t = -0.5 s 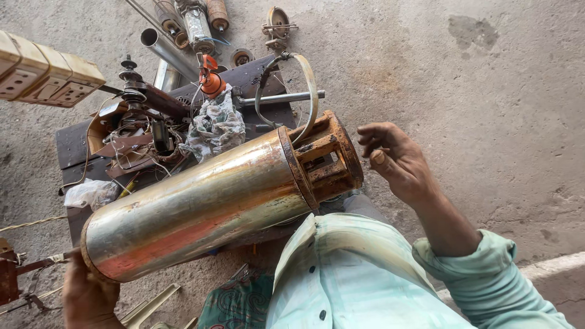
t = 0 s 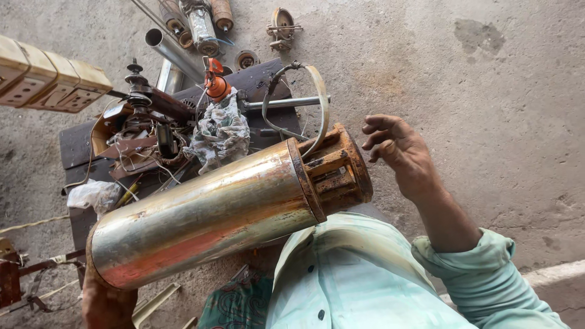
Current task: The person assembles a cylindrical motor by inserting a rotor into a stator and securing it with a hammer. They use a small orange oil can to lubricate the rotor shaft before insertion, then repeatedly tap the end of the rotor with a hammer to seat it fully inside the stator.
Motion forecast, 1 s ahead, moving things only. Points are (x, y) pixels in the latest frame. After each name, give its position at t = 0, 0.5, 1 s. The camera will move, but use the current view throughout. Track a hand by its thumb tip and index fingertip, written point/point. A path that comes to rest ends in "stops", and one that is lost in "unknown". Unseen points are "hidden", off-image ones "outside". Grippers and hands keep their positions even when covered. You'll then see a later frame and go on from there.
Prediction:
rusty steel cylindrical motor: (227, 210) (236, 203) (212, 206)
flat grey motor cable: (319, 87) (319, 87) (358, 97)
left hand: (126, 268)/(111, 248) (110, 266)/(94, 243) (138, 308)/(127, 298)
right hand: (387, 147)/(369, 122) (402, 114)/(386, 98) (379, 103)/(381, 87)

